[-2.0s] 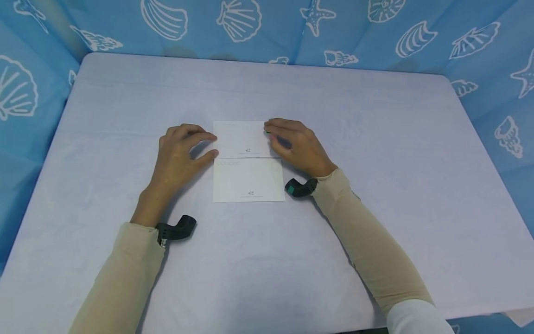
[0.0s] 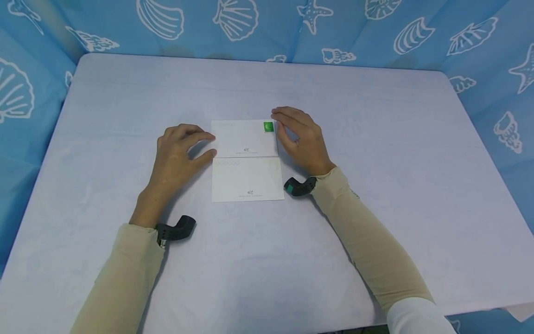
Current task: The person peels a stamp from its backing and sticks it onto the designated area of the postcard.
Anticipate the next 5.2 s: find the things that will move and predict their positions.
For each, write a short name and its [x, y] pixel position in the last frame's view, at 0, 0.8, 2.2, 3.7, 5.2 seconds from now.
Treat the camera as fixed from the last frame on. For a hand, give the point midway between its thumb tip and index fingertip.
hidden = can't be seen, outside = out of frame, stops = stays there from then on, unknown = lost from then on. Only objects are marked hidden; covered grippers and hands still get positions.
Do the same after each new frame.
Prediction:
right hand: [279, 122] [271, 134] [301, 135] [308, 145] [309, 150]

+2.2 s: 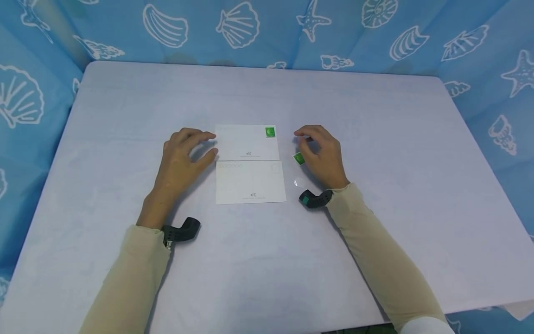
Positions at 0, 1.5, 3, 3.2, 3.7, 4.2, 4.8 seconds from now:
left hand: [222, 146] [231, 147] [265, 153] [266, 153] [273, 154] [282, 154] [290, 153]
right hand: [301, 138] [309, 148] [310, 152] stops

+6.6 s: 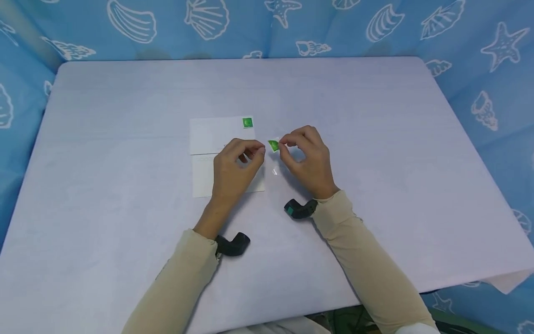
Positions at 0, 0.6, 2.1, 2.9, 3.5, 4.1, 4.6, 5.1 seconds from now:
green postage stamp: [274, 146] [271, 160] [268, 150] [268, 147] stops
right hand: [285, 145] [281, 149] [276, 152] [277, 150] [274, 153] [277, 150] [282, 147] [284, 145]

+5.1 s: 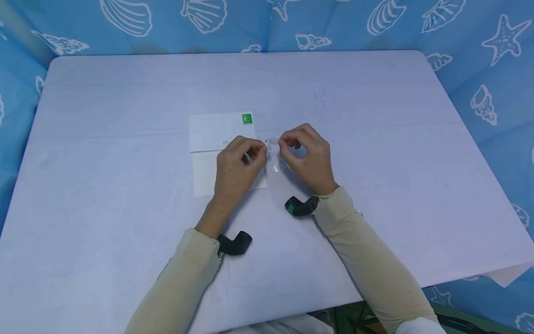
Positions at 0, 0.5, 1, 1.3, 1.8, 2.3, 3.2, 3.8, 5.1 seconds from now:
left hand: [269, 150] [268, 150] [268, 150] [268, 150] [268, 150] [268, 151] [268, 149] [264, 151] [212, 159]

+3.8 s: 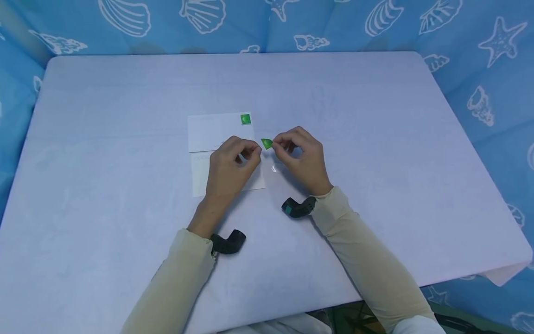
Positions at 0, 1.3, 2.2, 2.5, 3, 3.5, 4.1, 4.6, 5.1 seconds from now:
green postage stamp: [267, 144] [266, 146] [266, 145] [266, 142] [251, 151] stops
left hand: [262, 151] [210, 160] [198, 174] [203, 178] stops
right hand: [279, 146] [278, 148] [277, 146] [276, 146] [264, 153] [263, 155] stops

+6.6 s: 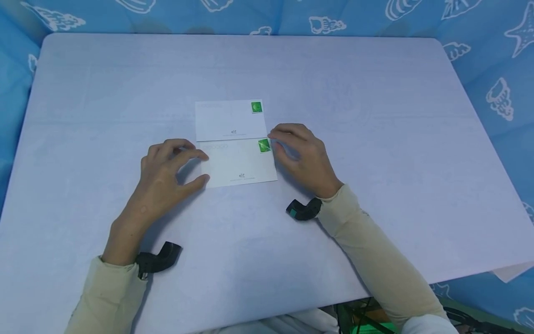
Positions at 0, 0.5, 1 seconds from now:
right hand: [276, 143] [269, 153] [269, 152]

